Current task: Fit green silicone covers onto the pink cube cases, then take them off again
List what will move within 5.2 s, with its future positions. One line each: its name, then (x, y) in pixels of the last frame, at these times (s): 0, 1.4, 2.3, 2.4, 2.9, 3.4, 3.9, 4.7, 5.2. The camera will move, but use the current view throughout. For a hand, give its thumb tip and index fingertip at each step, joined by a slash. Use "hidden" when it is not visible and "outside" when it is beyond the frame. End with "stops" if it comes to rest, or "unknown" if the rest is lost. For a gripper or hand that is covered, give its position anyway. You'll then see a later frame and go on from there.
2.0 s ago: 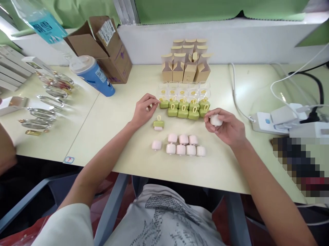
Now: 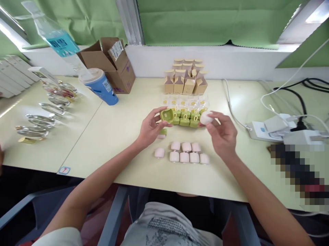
pink cube case: (206, 118) (188, 137) (181, 141) (182, 142) (183, 138) (187, 138) (191, 139) (189, 138) (187, 139)
green silicone cover: (167, 115) (181, 138) (177, 136) (177, 137) (178, 136) (180, 139) (181, 133) (181, 135) (182, 137)
left hand: (167, 122)/(165, 108) (184, 145)/(188, 132) (188, 151)/(186, 136) (189, 152)/(187, 136) (187, 149)/(186, 133) (187, 149)/(189, 131) (185, 148)/(183, 125) (181, 141)/(182, 131) (184, 140)/(180, 130)
right hand: (207, 126)/(209, 118) (189, 143)/(187, 137) (192, 144)/(187, 138) (191, 145)/(187, 138) (189, 143)/(185, 130) (191, 141)/(186, 133) (191, 146)/(193, 135) (186, 143)/(186, 134) (185, 143)/(181, 135)

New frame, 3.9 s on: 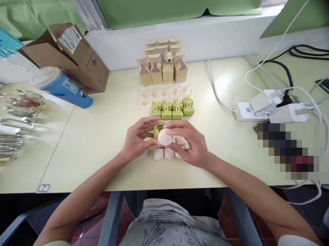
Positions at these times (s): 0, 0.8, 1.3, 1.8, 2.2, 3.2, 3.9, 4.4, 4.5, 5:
left hand: (164, 146)/(161, 120) (158, 139)/(160, 128) (161, 137)/(157, 127) (161, 134)/(159, 126) (160, 132)/(159, 124) (158, 133)/(152, 124) (161, 132)/(149, 123) (159, 131)/(151, 123) (159, 132)/(150, 123) (161, 134)/(149, 124)
right hand: (167, 143)/(164, 132) (164, 140)/(159, 131) (164, 140)/(157, 132) (165, 137)/(157, 132) (165, 135)/(159, 129) (168, 137)/(160, 131) (170, 134)/(162, 131) (165, 135)/(160, 129) (166, 136)/(160, 132) (165, 138)/(162, 133)

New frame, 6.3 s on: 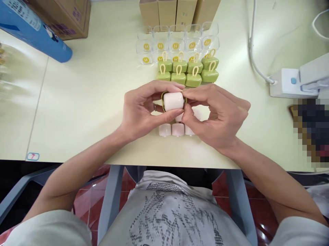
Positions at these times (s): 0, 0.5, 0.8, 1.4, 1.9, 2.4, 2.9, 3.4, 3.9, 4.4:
pink cube case: (173, 101) (169, 94) (177, 89) (167, 98) (163, 102) stops
green silicone cover: (175, 100) (179, 95) (187, 92) (174, 93) (164, 95) stops
pink cube case: (145, 127) (145, 127) (145, 127) (145, 127) (145, 127) (145, 127) (145, 127) (192, 95) (267, 45) (248, 56)
left hand: (185, 117)/(180, 93) (178, 114)/(171, 85) (179, 114)/(179, 83) (145, 108)/(149, 89) (147, 102)/(151, 85) (152, 105)/(152, 93) (153, 105)/(158, 91) (143, 79)/(148, 77) (149, 20)/(150, 38) (159, 70)/(160, 70)
right hand: (185, 106)/(175, 95) (177, 108)/(171, 81) (178, 104)/(182, 80) (167, 98)/(167, 89) (162, 92)/(158, 92) (162, 97)/(159, 92) (166, 90)/(163, 92) (147, 126)/(137, 126) (271, 43)/(266, 35) (244, 61)/(249, 45)

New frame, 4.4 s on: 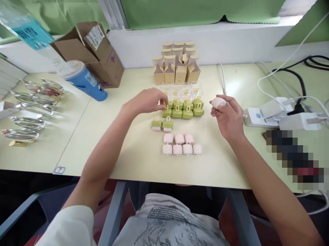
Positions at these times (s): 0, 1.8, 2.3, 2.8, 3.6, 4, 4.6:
pink cube case: (218, 103) (187, 93) (187, 96) (184, 101) (186, 102) (184, 98) (180, 91)
green silicone cover: (167, 112) (174, 91) (179, 100) (178, 102) (179, 103) (191, 98) (182, 99)
left hand: (164, 108)/(165, 107) (179, 97)/(182, 92) (181, 107)/(180, 95) (182, 111)/(180, 99) (187, 115)/(179, 99) (186, 105)/(183, 92) (188, 92)/(183, 89)
right hand: (216, 106)/(217, 97) (180, 101)/(186, 90) (182, 104)/(181, 94) (178, 111)/(187, 96) (187, 104)/(186, 108) (185, 104)/(184, 97) (185, 98)/(189, 94)

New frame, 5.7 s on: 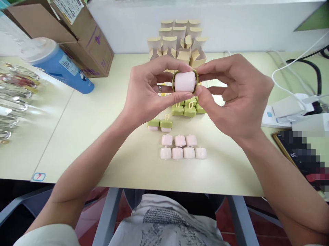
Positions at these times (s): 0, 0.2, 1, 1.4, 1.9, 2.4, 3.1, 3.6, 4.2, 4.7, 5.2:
pink cube case: (185, 81) (188, 83) (197, 75) (199, 79) (191, 85) (183, 87) (179, 128) stops
green silicone cover: (185, 82) (188, 81) (197, 76) (199, 80) (194, 84) (192, 87) (179, 124) stops
left hand: (208, 102)/(189, 76) (207, 104)/(185, 68) (196, 84)/(177, 65) (197, 94)/(191, 73) (201, 95)/(193, 80) (191, 100)/(186, 85) (154, 125)/(158, 124) (154, 124)/(153, 127) (154, 128)/(157, 125) (158, 124)/(158, 121) (160, 104)/(161, 101)
right hand: (193, 88)/(195, 81) (184, 90)/(185, 73) (195, 88)/(187, 71) (197, 80)/(192, 77) (180, 95)/(186, 71) (183, 102)/(190, 77) (183, 123)/(176, 124) (184, 124)/(178, 125) (183, 126)/(177, 124) (185, 119)/(179, 117) (203, 156)/(209, 148)

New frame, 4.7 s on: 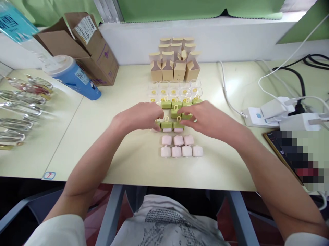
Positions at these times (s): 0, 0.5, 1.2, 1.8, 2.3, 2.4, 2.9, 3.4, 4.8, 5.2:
pink cube case: (197, 151) (197, 153) (199, 120) (191, 91) (246, 54) (240, 59) (207, 76) (189, 96) (183, 101) (177, 93)
green silicone cover: (166, 105) (166, 105) (165, 109) (188, 118) (222, 126) (217, 123) (188, 103) (183, 108) (177, 105) (184, 94)
left hand: (159, 126)/(159, 123) (161, 108)/(162, 106) (163, 113)/(166, 102) (180, 105)/(173, 101) (214, 135)/(219, 129) (215, 134)/(220, 130) (190, 113)/(186, 103) (189, 119)/(177, 103) (188, 118)/(174, 97) (186, 101)/(179, 88)
right hand: (182, 121)/(177, 119) (200, 154)/(204, 146) (203, 132)/(196, 121) (190, 97)/(189, 83) (233, 62)/(250, 48) (229, 66)/(246, 51) (200, 90)/(206, 67) (186, 107)/(184, 98) (183, 106)/(176, 100) (179, 101)/(179, 89)

